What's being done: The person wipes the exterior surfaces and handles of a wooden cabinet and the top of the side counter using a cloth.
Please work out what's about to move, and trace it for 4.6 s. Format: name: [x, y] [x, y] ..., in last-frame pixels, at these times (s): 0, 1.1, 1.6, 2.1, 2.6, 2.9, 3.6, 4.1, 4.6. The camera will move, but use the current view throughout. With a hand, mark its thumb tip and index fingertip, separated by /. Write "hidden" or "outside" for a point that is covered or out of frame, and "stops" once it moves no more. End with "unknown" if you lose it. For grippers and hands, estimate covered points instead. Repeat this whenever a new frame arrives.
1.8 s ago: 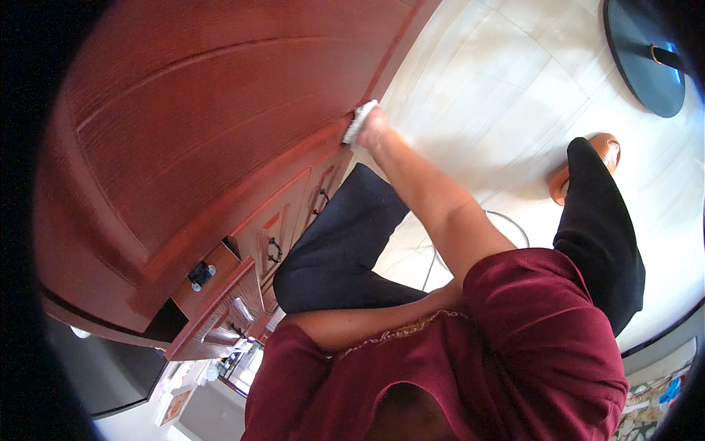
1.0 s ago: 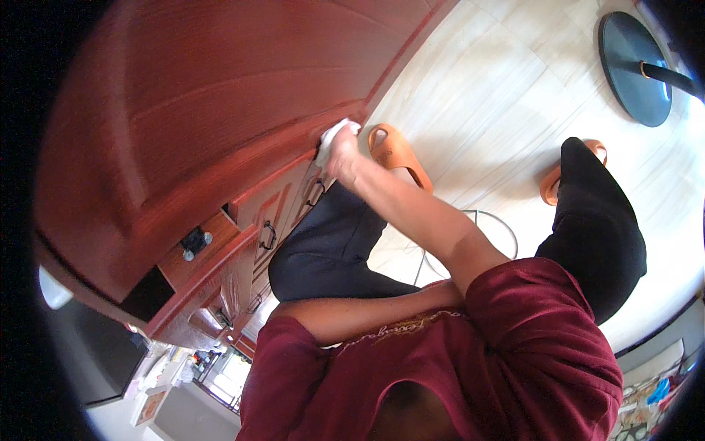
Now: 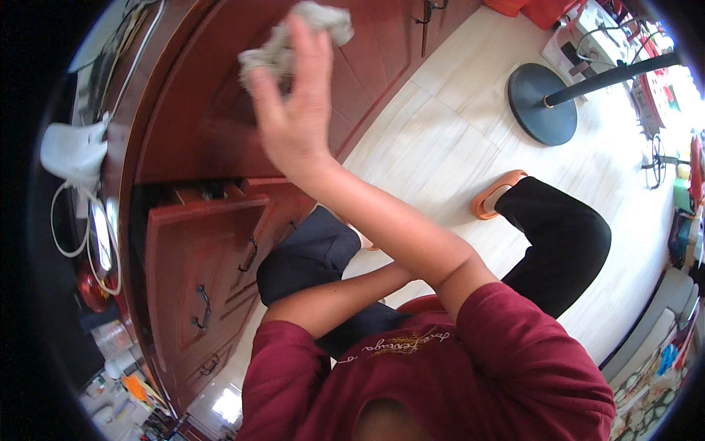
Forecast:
off-white cleaning cloth: [293, 42] [363, 110] [256, 103] [347, 147] [281, 38] outside [373, 44] [392, 44] [319, 152]
left hand: [458, 262]/[463, 248] [450, 291]/[452, 283] [454, 293]/[454, 288] [460, 290]/[459, 285] [457, 253]/[458, 246] [456, 258]/[459, 253] [454, 260]/[455, 254] [455, 256]/[452, 253] [458, 261]/[455, 265]
right hand: [258, 81]/[296, 31] [346, 114]/[361, 105] [244, 162]/[243, 129] [350, 138]/[355, 136] [263, 34]/[288, 9] outside [363, 55]/[389, 31] [398, 45]/[407, 35] [349, 135]/[341, 133]

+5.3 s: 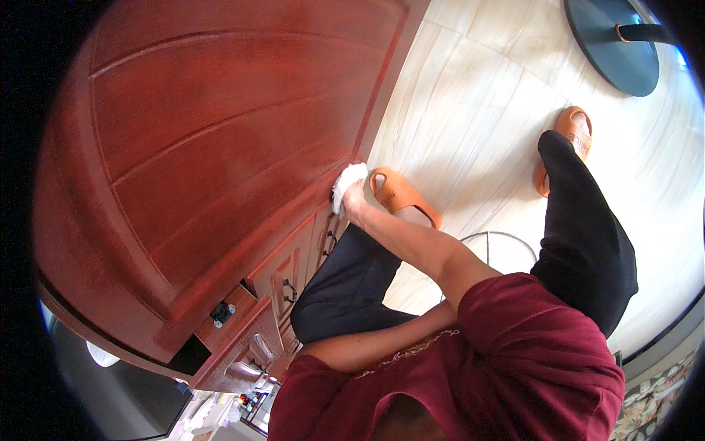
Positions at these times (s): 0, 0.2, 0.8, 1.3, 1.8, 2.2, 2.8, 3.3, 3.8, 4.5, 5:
off-white cleaning cloth: [348, 183] [377, 110] [361, 142] [400, 88] [423, 46] [402, 137] [367, 172] [399, 97] [354, 197] [444, 8] [419, 48]
left hand: [496, 304]/[495, 298] [498, 289]/[500, 282] [500, 302]/[499, 298] [496, 291]/[499, 290] [487, 285]/[493, 288] [481, 279]/[487, 279] [467, 268]/[473, 272] [466, 257]/[473, 262] [436, 274]/[441, 269] [452, 274]/[462, 278] [477, 257]/[486, 262]
right hand: [368, 152]/[355, 149] [390, 98]/[379, 99] [367, 132]/[380, 127] [407, 72]/[391, 73] [430, 33]/[423, 32] [417, 122]/[418, 132] [364, 157]/[356, 159] [396, 99]/[393, 96] [355, 184]/[351, 189] outside [426, 32]/[415, 30]

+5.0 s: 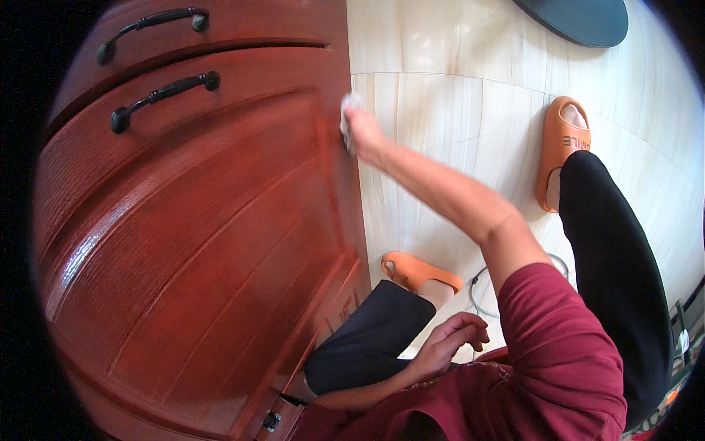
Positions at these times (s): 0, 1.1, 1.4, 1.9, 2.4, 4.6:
off-white cleaning cloth: [349, 120] [243, 29] [266, 21] [280, 17] [149, 61] hidden
left hand: [472, 329]/[484, 327] [474, 305]/[487, 301] [474, 303]/[486, 300] [486, 308]/[497, 307] [478, 316]/[491, 312] unknown
right hand: [345, 101]/[337, 102] [246, 45]/[243, 24] [259, 46]/[265, 24] [267, 50]/[267, 35] [152, 98]/[142, 73] unknown

